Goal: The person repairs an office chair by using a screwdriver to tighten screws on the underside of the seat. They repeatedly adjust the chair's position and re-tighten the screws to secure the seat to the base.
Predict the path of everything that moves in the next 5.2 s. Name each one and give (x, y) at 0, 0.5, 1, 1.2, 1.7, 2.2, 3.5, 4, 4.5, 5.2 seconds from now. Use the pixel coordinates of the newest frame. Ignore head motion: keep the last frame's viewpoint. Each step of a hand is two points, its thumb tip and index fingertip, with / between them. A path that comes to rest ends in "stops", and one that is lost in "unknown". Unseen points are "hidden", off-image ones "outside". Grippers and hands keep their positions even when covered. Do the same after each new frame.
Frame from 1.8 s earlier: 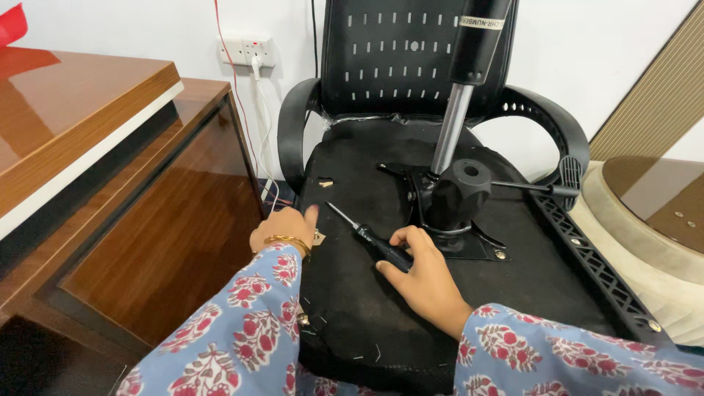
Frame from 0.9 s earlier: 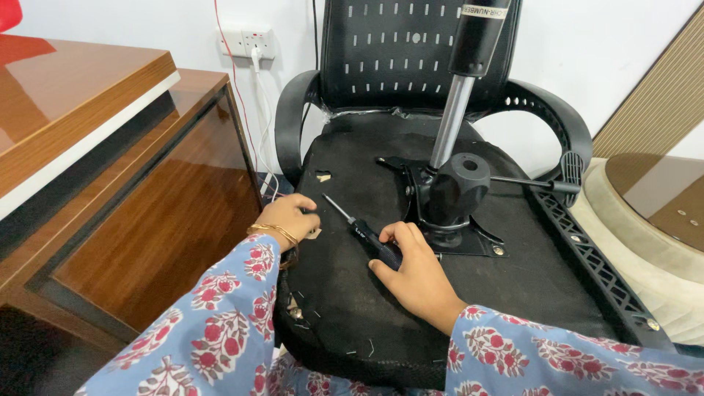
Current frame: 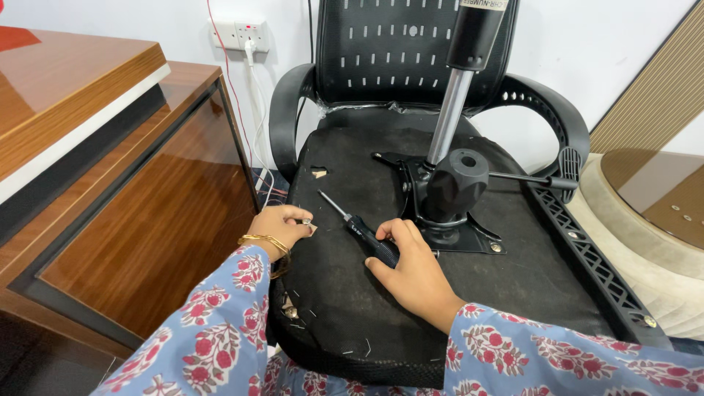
black-handled screwdriver: (359, 227) (358, 227) (357, 226) (358, 226) (357, 226) (356, 224) (332, 158) (322, 153) (317, 151) (316, 149)
left hand: (312, 230)/(307, 219) (315, 225)/(303, 228) (314, 223)/(300, 221) (314, 224)/(301, 223) (315, 218)/(300, 201) (314, 225)/(298, 226) (313, 224)/(301, 225) (313, 223)/(301, 224) (313, 224)/(301, 224) (312, 230)/(305, 219)
right hand: (371, 262)/(382, 238) (372, 263)/(382, 239) (371, 262)/(382, 239) (372, 262)/(383, 238) (373, 262)/(382, 239) (378, 267)/(381, 238) (341, 112)/(364, 92) (323, 105)/(347, 81) (315, 105)/(336, 79) (308, 103)/(324, 78)

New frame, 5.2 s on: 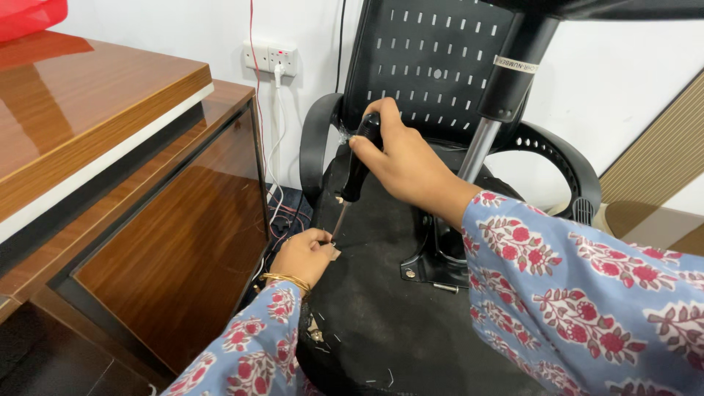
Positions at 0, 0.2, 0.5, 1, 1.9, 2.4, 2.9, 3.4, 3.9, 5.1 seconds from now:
black-handled screwdriver: (355, 180) (350, 181) (361, 180) (363, 174) (357, 172) (363, 174) (364, 177) (368, 178) (406, 198) (382, 248)
small silver screw: (332, 244) (337, 242) (339, 234) (339, 228) (333, 237) (331, 239) (331, 238) (333, 240) (329, 238) (325, 239)
left hand: (334, 253)/(327, 241) (335, 241)/(338, 232) (345, 237)/(345, 232) (339, 234)/(343, 225) (334, 249)/(335, 235) (334, 250)/(333, 233) (332, 248)/(331, 233) (334, 249)/(330, 240) (333, 245)/(330, 240) (333, 247)/(323, 234)
right hand: (355, 139)/(370, 118) (348, 153)/(360, 129) (345, 141)/(370, 109) (366, 145)/(387, 111) (366, 147)/(375, 106) (381, 147)/(384, 99) (370, 158)/(371, 111) (365, 161)/(380, 123) (415, 194)/(442, 179) (390, 280)/(398, 257)

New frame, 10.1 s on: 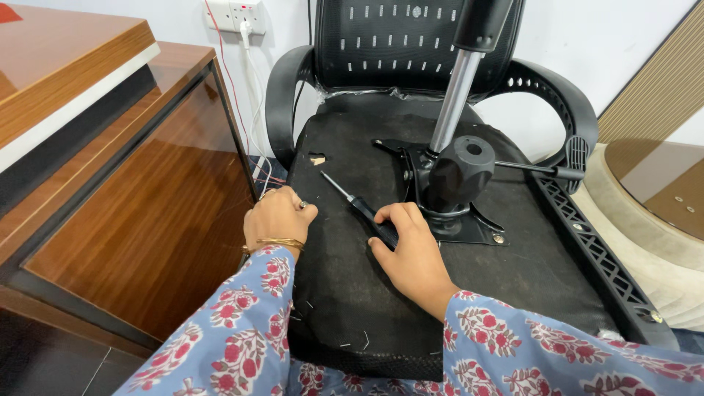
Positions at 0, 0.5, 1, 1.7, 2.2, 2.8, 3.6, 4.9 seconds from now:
black-handled screwdriver: (362, 208) (361, 208) (363, 208) (362, 208) (363, 208) (361, 208) (373, 189) (301, 198)
left hand: (309, 207)/(296, 211) (311, 213)/(301, 212) (311, 217)/(304, 209) (312, 209)/(297, 214) (311, 212)/(304, 215) (324, 199)/(310, 200) (290, 213)/(287, 205) (288, 258)/(301, 231)
right hand: (370, 241)/(379, 219) (371, 241)/(380, 219) (372, 242)/(380, 219) (372, 244)/(380, 222) (372, 243)/(380, 221) (371, 241)/(379, 218) (382, 208)/(397, 183) (278, 127)/(311, 78)

